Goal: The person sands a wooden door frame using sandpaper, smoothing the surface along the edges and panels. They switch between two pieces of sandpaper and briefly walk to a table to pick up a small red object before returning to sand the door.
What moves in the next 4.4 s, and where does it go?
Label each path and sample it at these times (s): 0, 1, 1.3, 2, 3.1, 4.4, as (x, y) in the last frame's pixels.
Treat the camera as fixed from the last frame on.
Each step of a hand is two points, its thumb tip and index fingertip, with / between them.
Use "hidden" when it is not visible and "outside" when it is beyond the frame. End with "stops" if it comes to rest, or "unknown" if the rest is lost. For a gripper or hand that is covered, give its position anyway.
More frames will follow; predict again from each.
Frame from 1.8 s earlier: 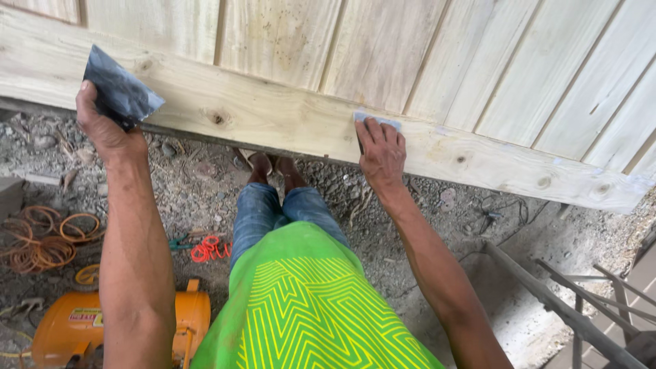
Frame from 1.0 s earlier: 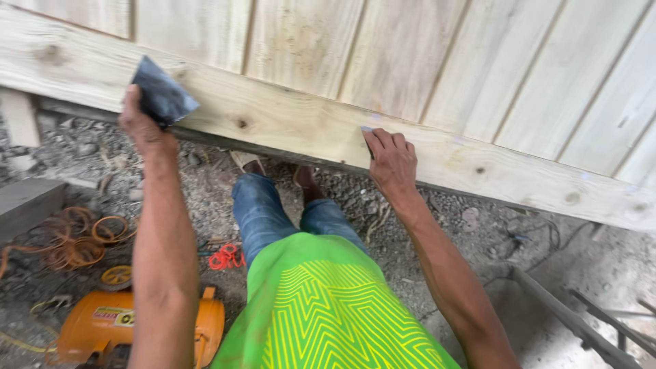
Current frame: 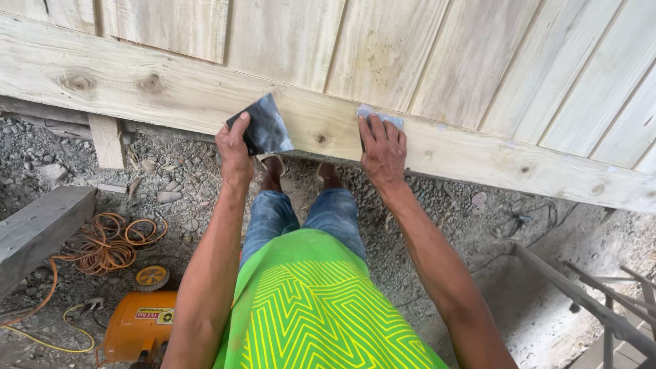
dark metal scraper blade with putty smears: (262, 126) (262, 185) (251, 206) (227, 239) (31, 105) (69, 166)
gray metal scraper blade: (379, 119) (319, 208) (299, 239) (293, 275) (281, 92) (177, 64)
left hand: (244, 114)/(251, 116) (239, 177)/(250, 171) (231, 209)/(246, 197) (201, 239)/(211, 230) outside/(3, 108) (42, 152)/(58, 155)
right hand: (371, 140)/(362, 118) (307, 213)/(295, 200) (303, 238)/(310, 220) (296, 277)/(304, 263) (274, 115)/(263, 90) (167, 91)/(150, 62)

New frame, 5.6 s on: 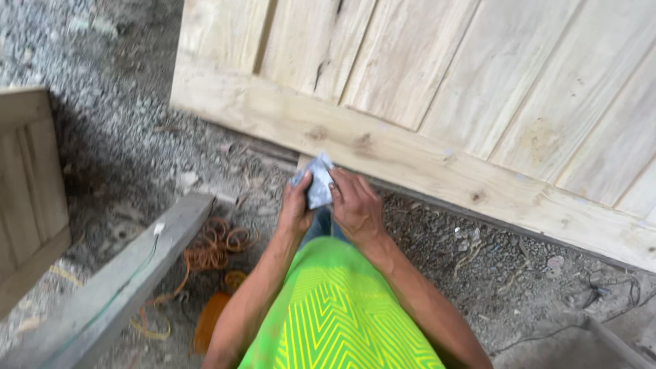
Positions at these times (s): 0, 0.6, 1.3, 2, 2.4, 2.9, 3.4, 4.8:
dark metal scraper blade with putty smears: (318, 182) (298, 197) (196, 119) (192, 94) (192, 95) (193, 97) (193, 115) (212, 150)
gray metal scraper blade: (328, 164) (349, 220) (295, 131) (306, 102) (306, 104) (301, 100) (300, 141) (306, 129)
left hand: (309, 170)/(317, 166) (283, 196)/(291, 182) (173, 112)/(183, 111) (171, 84)/(180, 85) (170, 85)/(182, 86) (171, 85)/(182, 86) (179, 107)/(186, 105) (201, 143)/(207, 142)
right hand: (333, 184)/(334, 167) (353, 215)/(353, 199) (299, 146)/(297, 131) (295, 121)/(287, 98) (296, 120)/(288, 97) (292, 122)/(285, 95) (304, 161)/(301, 141) (305, 162)/(302, 134)

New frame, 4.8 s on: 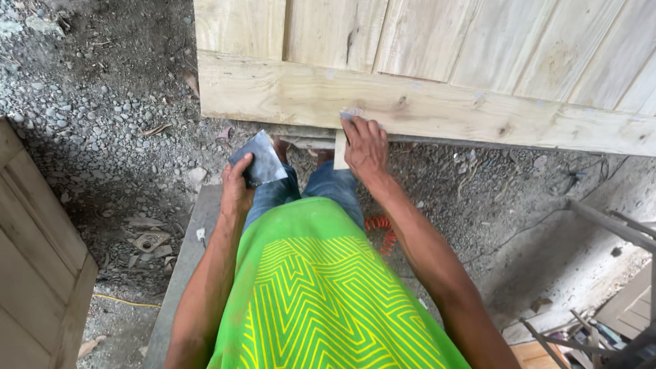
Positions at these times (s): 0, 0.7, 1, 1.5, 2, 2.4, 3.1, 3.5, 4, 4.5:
dark metal scraper blade with putty smears: (259, 160) (258, 172) (255, 174) (268, 172) (259, 178) (302, 165) (310, 156) (233, 113) (229, 126) (233, 154)
gray metal scraper blade: (348, 117) (341, 130) (337, 135) (361, 133) hidden hidden (334, 173) (355, 123) (347, 128) (355, 133)
left hand: (249, 156)/(252, 153) (248, 169)/(251, 163) (245, 170)/(248, 163) (258, 168)/(263, 161) (250, 175)/(255, 168) (297, 158)/(300, 154) (320, 158)/(319, 151) (215, 110)/(220, 107) (209, 122)/(214, 114) (215, 154)/(220, 149)
right hand: (354, 149)/(346, 123) (371, 131)/(369, 113) (348, 148)/(336, 130) (363, 152)/(350, 131) (338, 139)/(335, 120) (323, 176)/(323, 155) (338, 169)/(338, 157) (363, 135)/(358, 119) (355, 153)/(344, 131) (349, 152)/(337, 134)

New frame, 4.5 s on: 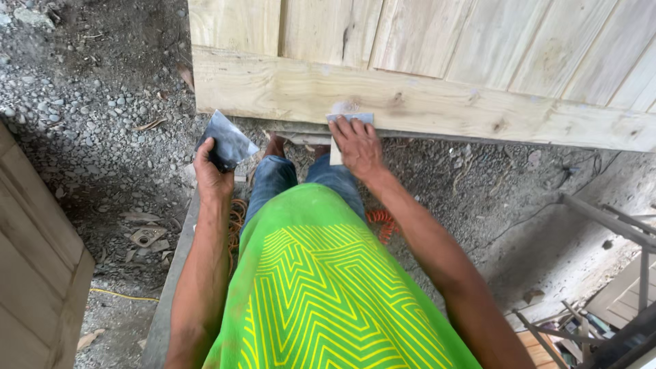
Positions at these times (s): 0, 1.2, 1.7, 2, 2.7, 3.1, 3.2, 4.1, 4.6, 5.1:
dark metal scraper blade with putty smears: (227, 141) (237, 157) (270, 143) (328, 154) (495, 268) (533, 276) (539, 253) (535, 247) (530, 269) (395, 209)
gray metal scraper blade: (350, 121) (337, 113) (297, 138) (374, 191) (503, 252) (491, 264) (473, 255) (547, 263) (560, 268) (539, 217)
left hand: (208, 142)/(213, 136) (221, 154)/(226, 149) (267, 140)/(269, 132) (324, 149)/(326, 138) (502, 256)/(501, 242) (541, 269)/(538, 261) (539, 250)/(535, 249) (540, 250)/(539, 234) (542, 273)/(542, 257) (393, 207)/(392, 201)
right hand: (344, 140)/(332, 122) (342, 111)/(346, 97) (305, 161)/(305, 144) (388, 184)/(385, 178) (524, 243)/(506, 232) (506, 257)/(499, 246) (481, 247)/(482, 242) (545, 273)/(542, 266) (571, 273)/(577, 266) (541, 222)/(546, 215)

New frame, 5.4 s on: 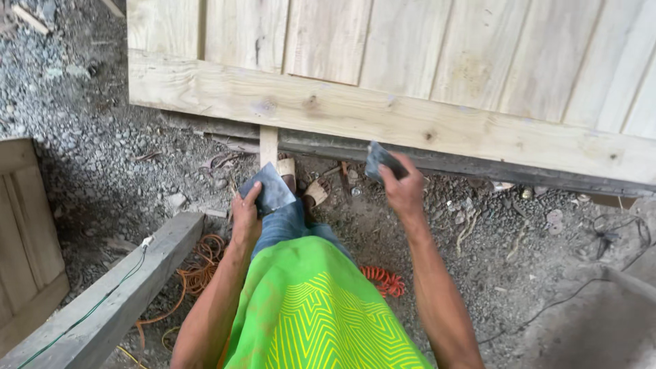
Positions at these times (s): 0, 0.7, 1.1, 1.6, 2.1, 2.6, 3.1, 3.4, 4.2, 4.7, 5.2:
dark metal scraper blade with putty smears: (268, 190) (230, 182) (234, 181) (232, 182) (228, 179) (219, 178) (218, 178) (220, 181) (210, 185) (220, 204) (251, 221)
gray metal scraper blade: (381, 163) (308, 97) (305, 104) (321, 103) (326, 96) (310, 101) (338, 105) (302, 108) (326, 103) (308, 112) (304, 107)
left hand: (260, 185)/(264, 182) (220, 179)/(224, 176) (224, 177)/(231, 174) (221, 179)/(226, 173) (216, 176)/(222, 170) (207, 176)/(212, 172) (207, 181)/(208, 175) (211, 182)/(217, 175) (206, 191)/(205, 177) (218, 210)/(216, 196) (251, 228)/(248, 219)
right hand: (383, 167)/(385, 156) (320, 105)/(308, 95) (315, 121)/(305, 106) (325, 119)/(310, 102) (329, 107)/(319, 89) (319, 121)/(307, 95) (334, 109)/(335, 99) (305, 116)/(301, 105) (336, 127)/(315, 107) (314, 117)/(306, 112) (321, 111)/(310, 113)

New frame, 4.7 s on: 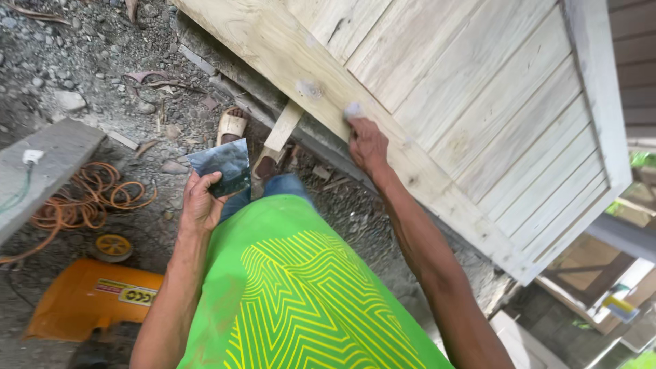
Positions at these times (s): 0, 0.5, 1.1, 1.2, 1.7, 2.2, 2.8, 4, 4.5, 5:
dark metal scraper blade with putty smears: (221, 168) (236, 195) (248, 212) (266, 201) (335, 187) (323, 190) (317, 196) (287, 196) (279, 188) (256, 164)
gray metal scraper blade: (353, 120) (352, 114) (364, 115) (361, 116) (364, 169) (377, 205) (375, 171) (360, 120) (357, 124) (347, 103)
left hand: (218, 176)/(218, 156) (236, 203)/(232, 190) (248, 216)/(246, 201) (263, 206)/(261, 192) (335, 187)/(338, 179) (323, 193)/(324, 187) (315, 194)/(319, 190) (283, 194)/(287, 191) (274, 185)/(277, 182) (251, 164)/(254, 160)
right hand: (356, 128)/(350, 118) (367, 128)/(354, 122) (373, 118)/(364, 106) (365, 124)/(356, 113) (369, 166)/(364, 153) (378, 199)/(377, 188) (377, 172)/(377, 159) (367, 138)/(358, 121) (359, 138)/(356, 120) (363, 82)/(361, 88)

